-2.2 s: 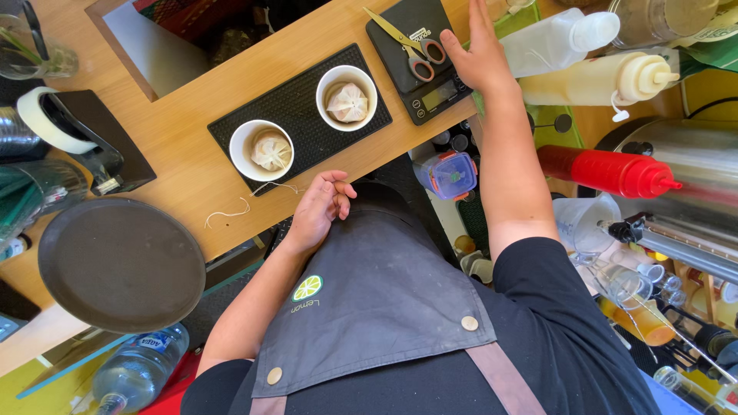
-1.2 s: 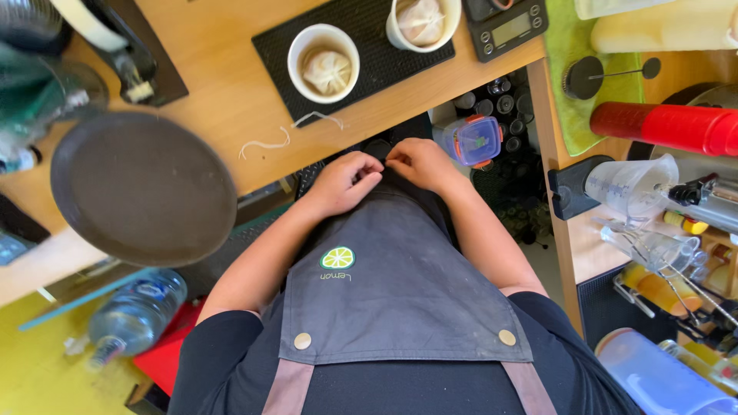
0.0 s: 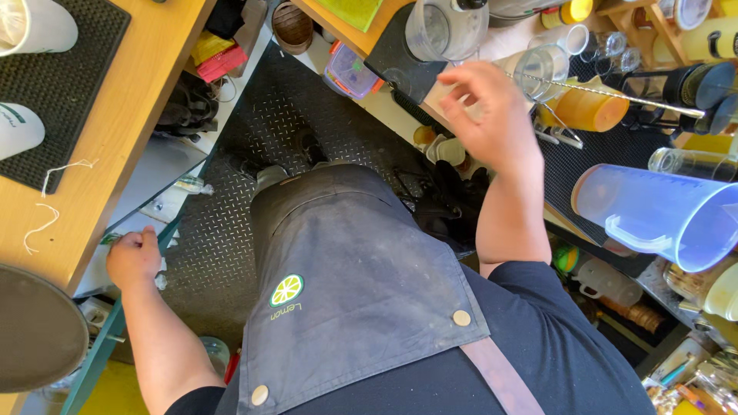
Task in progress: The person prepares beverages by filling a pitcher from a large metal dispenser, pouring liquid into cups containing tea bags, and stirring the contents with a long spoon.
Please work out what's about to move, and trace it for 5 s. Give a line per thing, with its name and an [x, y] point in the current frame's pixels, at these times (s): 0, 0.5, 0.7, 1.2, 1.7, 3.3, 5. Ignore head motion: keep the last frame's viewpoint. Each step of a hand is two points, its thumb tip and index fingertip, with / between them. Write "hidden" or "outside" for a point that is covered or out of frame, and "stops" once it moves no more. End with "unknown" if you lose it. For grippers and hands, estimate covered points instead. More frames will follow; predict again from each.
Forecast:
clear plastic measuring cup: [445, 29] [445, 29] [445, 29] [412, 23] [396, 11] outside hidden
left hand: [152, 223]/[149, 245] [259, 189]/[258, 183] [355, 145]/[356, 116] [378, 75]/[384, 82] [357, 62]/[367, 71] outside unknown
right hand: [445, 100]/[445, 77] [424, 94]/[441, 72] [403, 105]/[416, 73] [557, 117]/[549, 105] [523, 55]/[497, 35] unknown

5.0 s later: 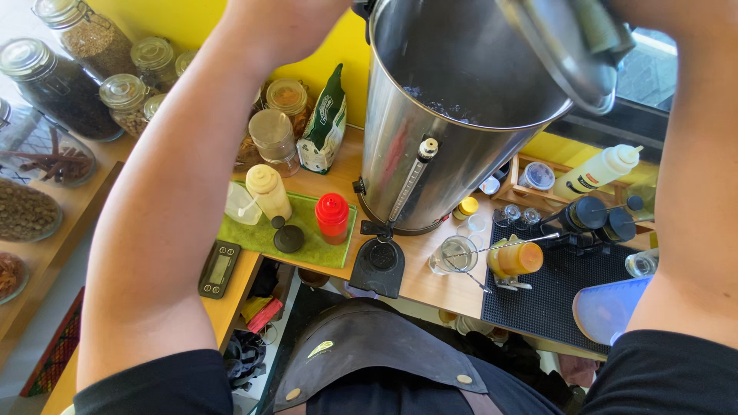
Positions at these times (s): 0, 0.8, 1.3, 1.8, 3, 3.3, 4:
clear plastic measuring cup: hidden [266, 251] [293, 308] [376, 323] [453, 303] [471, 308] [488, 316]

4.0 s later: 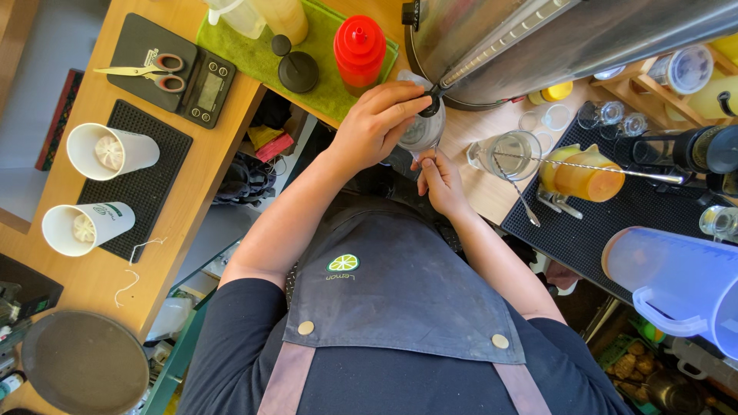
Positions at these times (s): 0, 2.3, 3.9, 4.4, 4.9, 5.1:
clear plastic measuring cup: [422, 127] [411, 111] [436, 100] [426, 90] [389, 117] [331, 102]
right hand: [428, 161]/[418, 163] [425, 117]/[438, 96] [433, 121]/[454, 84] [440, 115]/[447, 109] [418, 149]/[428, 142] [364, 135]/[378, 123]

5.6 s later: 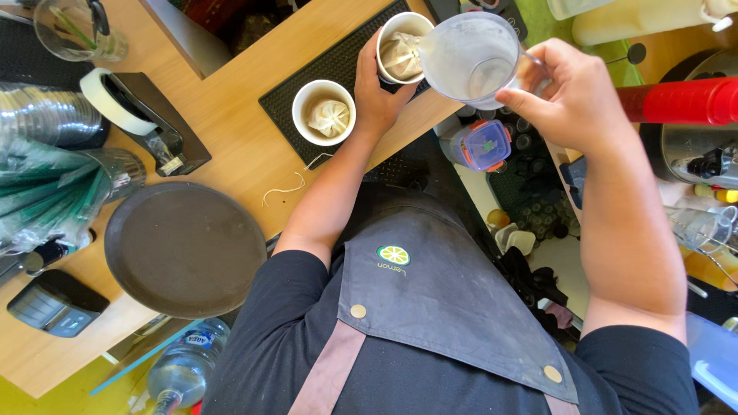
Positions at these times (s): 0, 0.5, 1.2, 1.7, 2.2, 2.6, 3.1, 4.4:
clear plastic measuring cup: [473, 59] [470, 57] [476, 51] [481, 48] [491, 42] [495, 43] [500, 41] [611, 196]
left hand: [417, 78]/[383, 31] [425, 79]/[391, 31] [426, 78]/[392, 30] [425, 78]/[393, 29] [424, 78]/[394, 30] [425, 76]/[394, 30] [424, 75]/[384, 21] [661, 204]/[689, 196]
right hand: [502, 96]/[523, 80] [497, 88]/[520, 59] [497, 87]/[525, 50] [489, 85]/[517, 53] [486, 86]/[510, 55] [484, 89]/[511, 57] [483, 94]/[515, 60] [595, 227]/[606, 228]

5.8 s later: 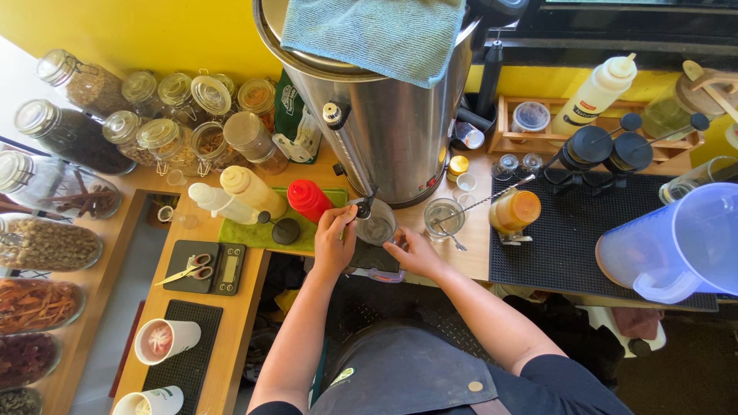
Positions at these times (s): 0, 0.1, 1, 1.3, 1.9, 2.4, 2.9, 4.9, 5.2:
clear plastic measuring cup: [375, 222] [375, 222] [373, 224] [374, 224] [375, 223] [376, 223] [390, 214] [414, 209] [430, 218]
left hand: [352, 222]/[354, 209] [352, 222]/[353, 208] [350, 222]/[352, 208] [350, 222]/[353, 208] [352, 222]/[354, 208] [353, 223]/[355, 209] [363, 217]/[366, 204] [390, 218]/[381, 195] [411, 220]/[389, 207]
right hand: [386, 248]/[394, 241] [385, 246]/[392, 239] [382, 248]/[390, 242] [382, 247]/[391, 243] [384, 247]/[393, 243] [385, 247]/[395, 243] [400, 239]/[408, 236] [419, 226]/[423, 223] [419, 230]/[421, 224]

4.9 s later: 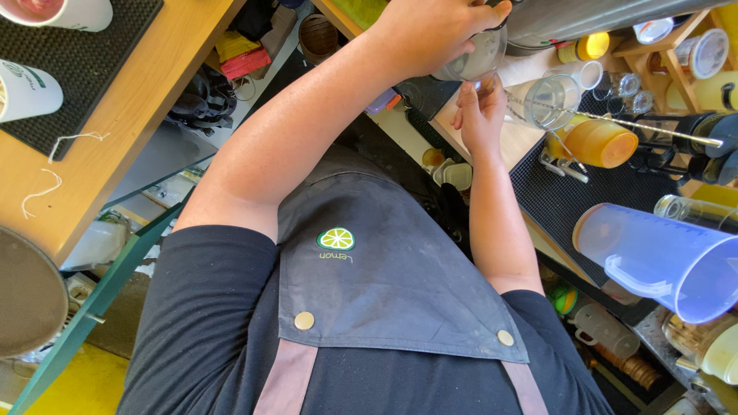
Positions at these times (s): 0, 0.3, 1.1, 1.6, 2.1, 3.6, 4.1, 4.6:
clear plastic measuring cup: [479, 55] [489, 84] [458, 68] [269, 6] outside outside outside outside
left hand: [469, 45]/outside [506, 74]/[493, 27] [397, 48]/[427, 20] outside outside outside outside outside
right hand: [467, 82]/[469, 81] [464, 88]/[468, 81] [460, 117]/[465, 117] [303, 56]/[313, 48] outside outside outside outside

